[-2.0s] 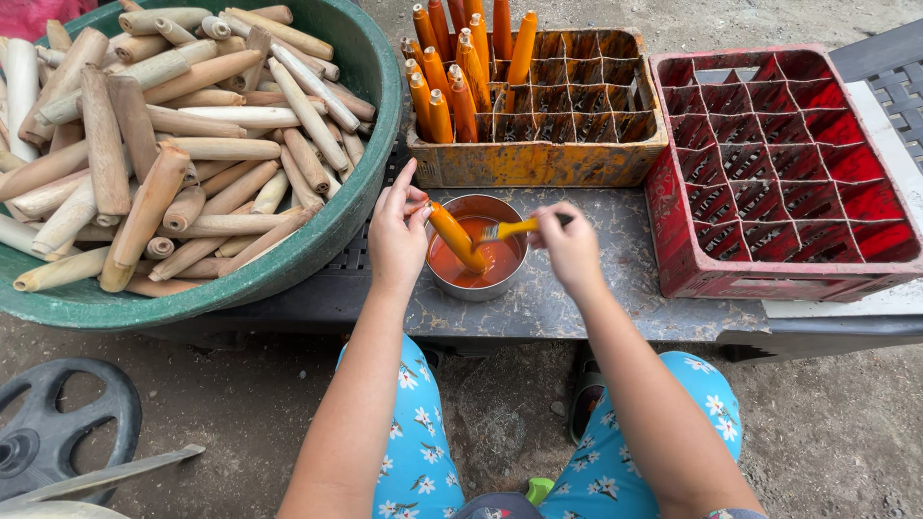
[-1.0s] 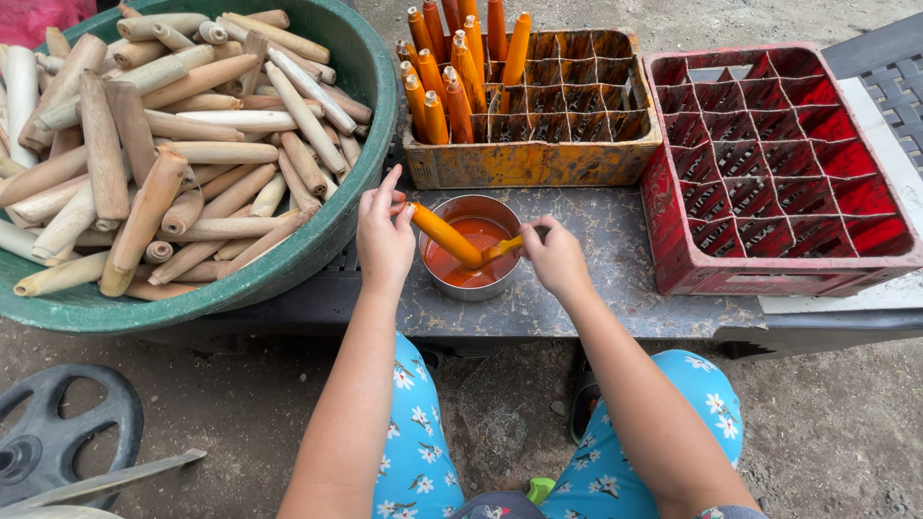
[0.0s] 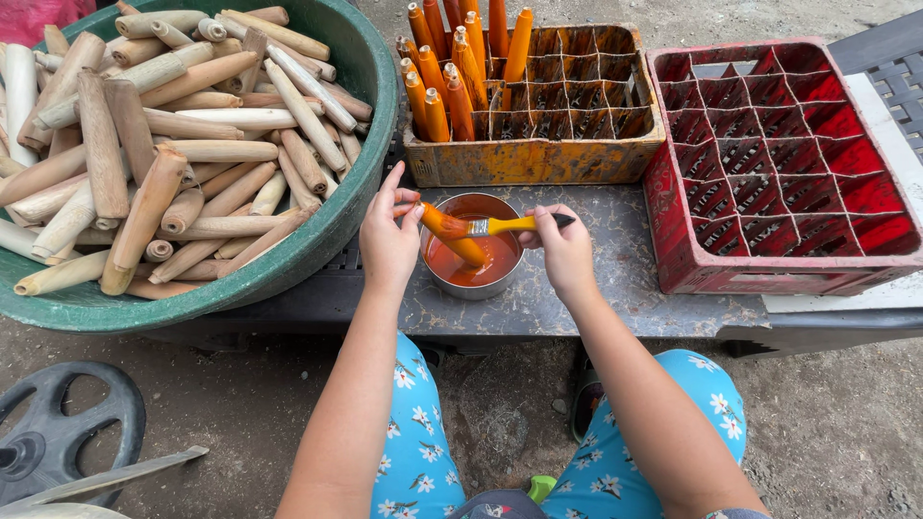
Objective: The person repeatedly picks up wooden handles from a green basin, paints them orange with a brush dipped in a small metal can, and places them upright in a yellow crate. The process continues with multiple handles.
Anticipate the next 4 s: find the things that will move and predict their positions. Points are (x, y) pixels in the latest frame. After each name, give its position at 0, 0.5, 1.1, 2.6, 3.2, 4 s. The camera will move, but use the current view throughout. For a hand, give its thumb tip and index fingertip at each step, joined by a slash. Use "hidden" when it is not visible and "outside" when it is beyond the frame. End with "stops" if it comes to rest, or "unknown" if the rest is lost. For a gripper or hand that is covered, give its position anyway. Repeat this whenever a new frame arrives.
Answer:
yellow-handled paintbrush: (508, 225) (517, 222) (523, 233) (520, 237) (516, 236) (528, 216)
orange-painted wooden handle: (451, 235) (456, 238) (456, 239) (431, 239) (470, 239) (476, 193)
left hand: (419, 210)/(400, 163) (426, 211)/(410, 163) (425, 207)/(386, 156) (396, 205)/(360, 182) (460, 198)/(442, 157) (449, 147)/(433, 109)
right hand: (541, 206)/(529, 215) (546, 204)/(536, 212) (548, 210)/(543, 221) (534, 220)/(539, 227) (528, 221)/(535, 224) (556, 197)/(546, 206)

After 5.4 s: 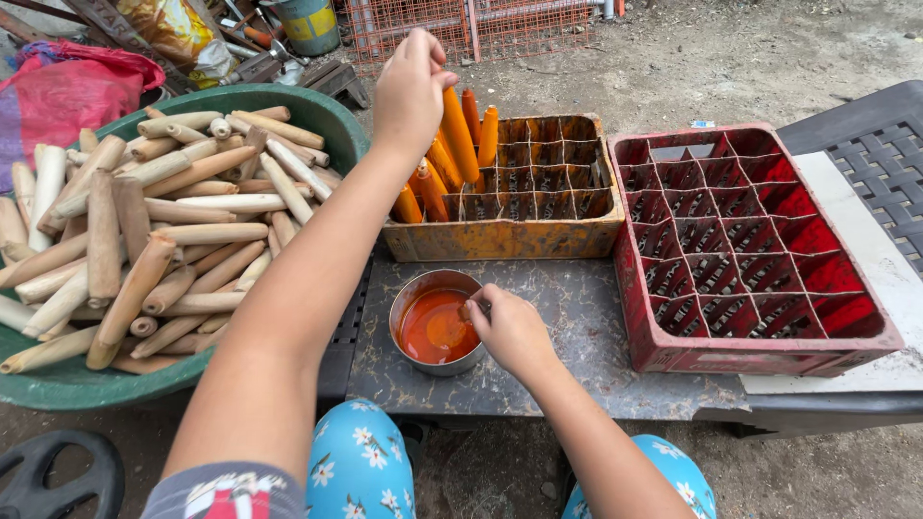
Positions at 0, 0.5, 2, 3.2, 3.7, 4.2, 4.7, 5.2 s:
yellow-handled paintbrush: (469, 308) (484, 300) (453, 303) (463, 319) (453, 318) (456, 320) (461, 322) (465, 304)
orange-painted wooden handle: (457, 134) (476, 128) (453, 152) stops
tapered wooden handle: (136, 291) (136, 291) (136, 291) (136, 291) (128, 298) (114, 216) (335, 281) (406, 302)
pale unpainted wooden handle: hidden hidden hidden (304, 228) (323, 220) stops
left hand: (451, 73)/(433, 61) (468, 86)/(467, 81) (280, 208)/(281, 202) (307, 257)/(280, 211) (140, 271)/(130, 254) (143, 226)/(116, 210) (291, 230)/(348, 232) (385, 340)/(394, 287)

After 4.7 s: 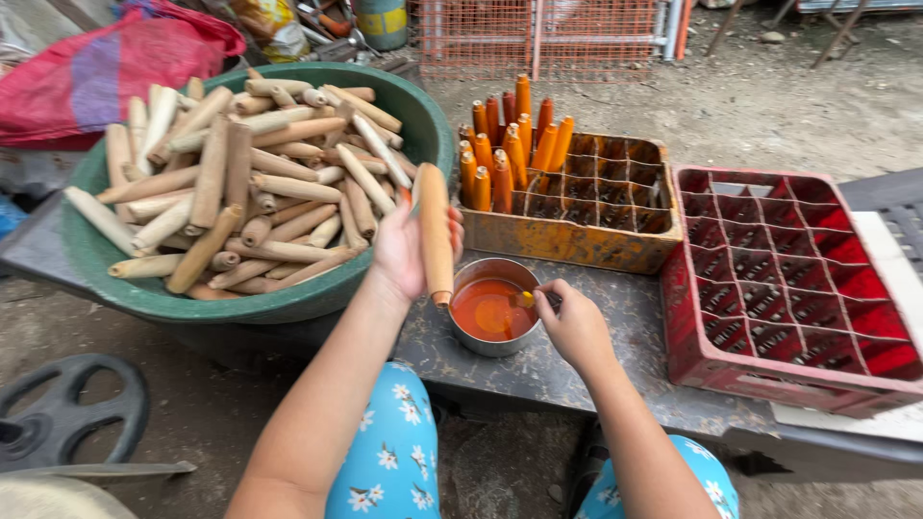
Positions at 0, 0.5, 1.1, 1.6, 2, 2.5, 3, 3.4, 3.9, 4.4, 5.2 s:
yellow-handled paintbrush: (528, 297) (534, 282) (521, 284) (522, 293) (549, 271) (538, 298) (533, 285) (521, 277) (545, 270) (546, 268) (529, 284)
tapered wooden handle: (434, 234) (477, 273) (464, 300) (458, 301) (478, 284) (478, 282) (477, 276) (473, 282) (478, 280) (475, 280) (473, 285)
left hand: (403, 182)/(452, 193) (450, 303)/(469, 255) (458, 313)/(451, 300) (439, 291)/(433, 276) (452, 257)/(455, 246) (460, 254)/(460, 243) (454, 253)/(455, 241) (458, 261)/(458, 249) (466, 257)/(465, 248) (465, 256)/(461, 251) (450, 254)/(461, 245)
right hand: (535, 296)/(541, 293) (547, 284)/(551, 283) (521, 295)/(525, 287) (527, 297)/(532, 292) (593, 267)/(575, 268) (555, 286)/(558, 293) (548, 277)/(551, 280) (542, 272)/(538, 271) (589, 264)/(570, 267) (589, 266)/(573, 269) (544, 280)/(544, 283)

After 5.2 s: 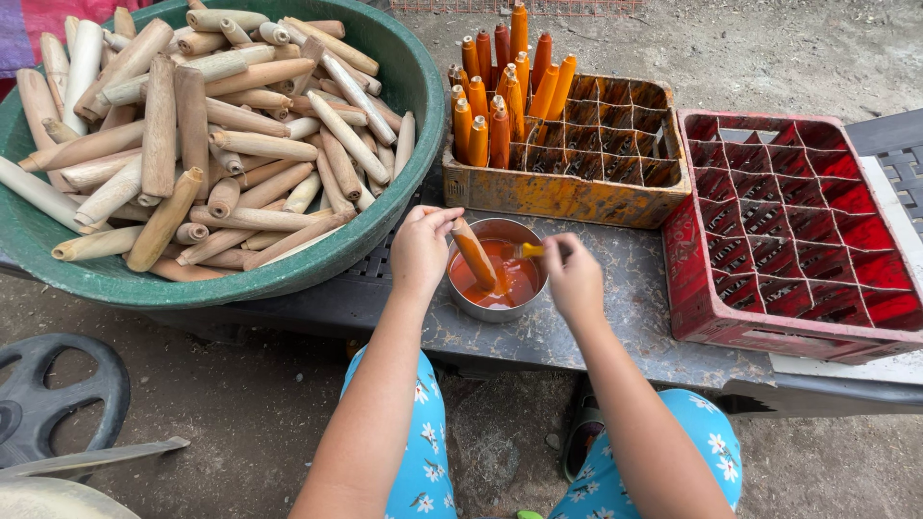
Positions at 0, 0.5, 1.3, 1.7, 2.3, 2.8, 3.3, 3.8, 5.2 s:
yellow-handled paintbrush: (532, 249) (558, 232) (535, 253) (537, 260) (533, 255) (531, 246) (547, 238) (539, 250) (528, 255)
right hand: (550, 245)/(548, 248) (606, 228)/(584, 230) (543, 248)/(548, 250) (553, 246)/(552, 252) (555, 238)/(547, 243) (548, 243)/(547, 244) (597, 232)/(576, 235) (577, 237)/(564, 243) (537, 247)/(541, 246)

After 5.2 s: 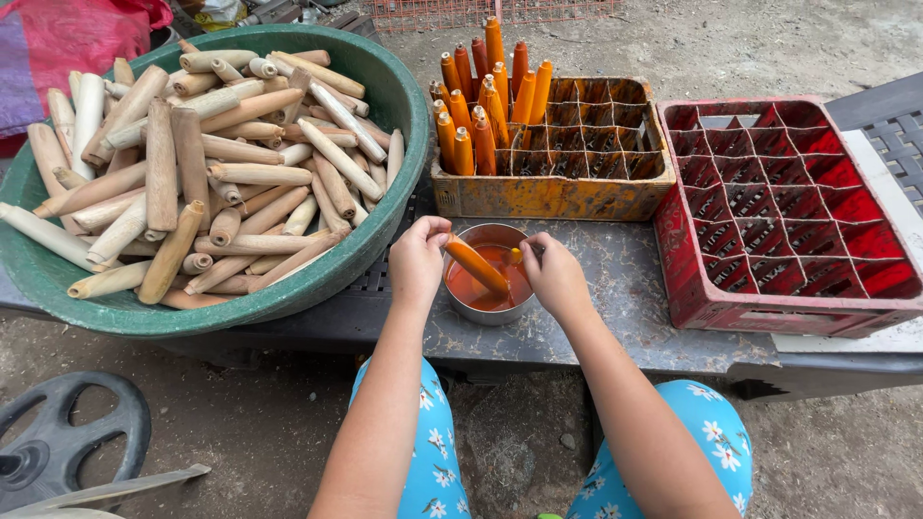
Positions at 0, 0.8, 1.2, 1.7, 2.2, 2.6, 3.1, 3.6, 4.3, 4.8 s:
yellow-handled paintbrush: (516, 255) (522, 251) (522, 236) (521, 239) (511, 262) (522, 238) (523, 249) (539, 235) (538, 238) (539, 243)
tapered wooden handle: (475, 264) (464, 254) (465, 252) (465, 251) (462, 252) (462, 253) (460, 251) (469, 253) (477, 257) (477, 258)
left hand: (445, 234)/(446, 225) (435, 231)/(440, 212) (440, 235)/(434, 199) (442, 232)/(439, 210) (436, 236)/(433, 214) (434, 235)/(432, 214) (437, 234)/(430, 213) (446, 234)/(443, 208) (452, 236)/(453, 194) (460, 235)/(439, 187)
right hand: (523, 246)/(528, 245) (546, 236)/(538, 241) (564, 228)/(547, 230) (563, 231)/(548, 234) (524, 252)/(528, 254) (561, 229)/(546, 233) (530, 251)/(536, 250) (588, 227)/(570, 230) (586, 230)/(568, 233) (578, 229)/(565, 235)

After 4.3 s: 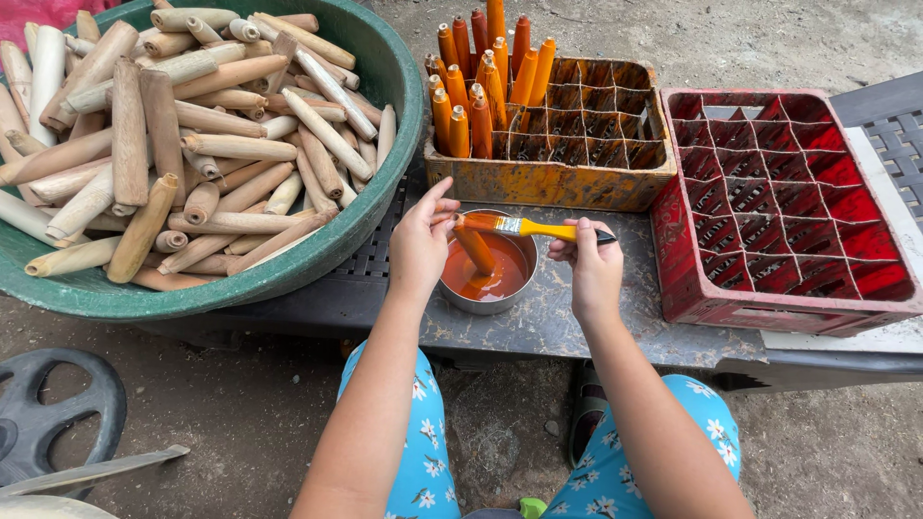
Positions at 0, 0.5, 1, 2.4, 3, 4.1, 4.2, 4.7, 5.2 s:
yellow-handled paintbrush: (538, 228) (538, 233) (545, 226) (519, 255) (533, 251) (527, 248) (533, 243) (553, 230) (553, 226)
tapered wooden handle: (473, 247) (473, 248) (473, 251) (456, 245) (463, 243) (461, 191) (465, 182) (485, 169) (487, 172)
left hand: (448, 223)/(450, 179) (456, 222)/(435, 170) (448, 222)/(428, 160) (421, 218)/(398, 189) (424, 225)/(428, 210) (462, 140)/(441, 143) (476, 123)/(446, 128) (475, 96)/(444, 113) (481, 104)/(450, 110)
right hand: (589, 222)/(569, 224) (580, 221)/(566, 226) (593, 217)/(576, 220) (533, 248)/(538, 248) (553, 235)/(551, 243) (541, 247)/(541, 243) (555, 236)/(550, 235) (595, 222)/(572, 225) (592, 223)/(572, 226)

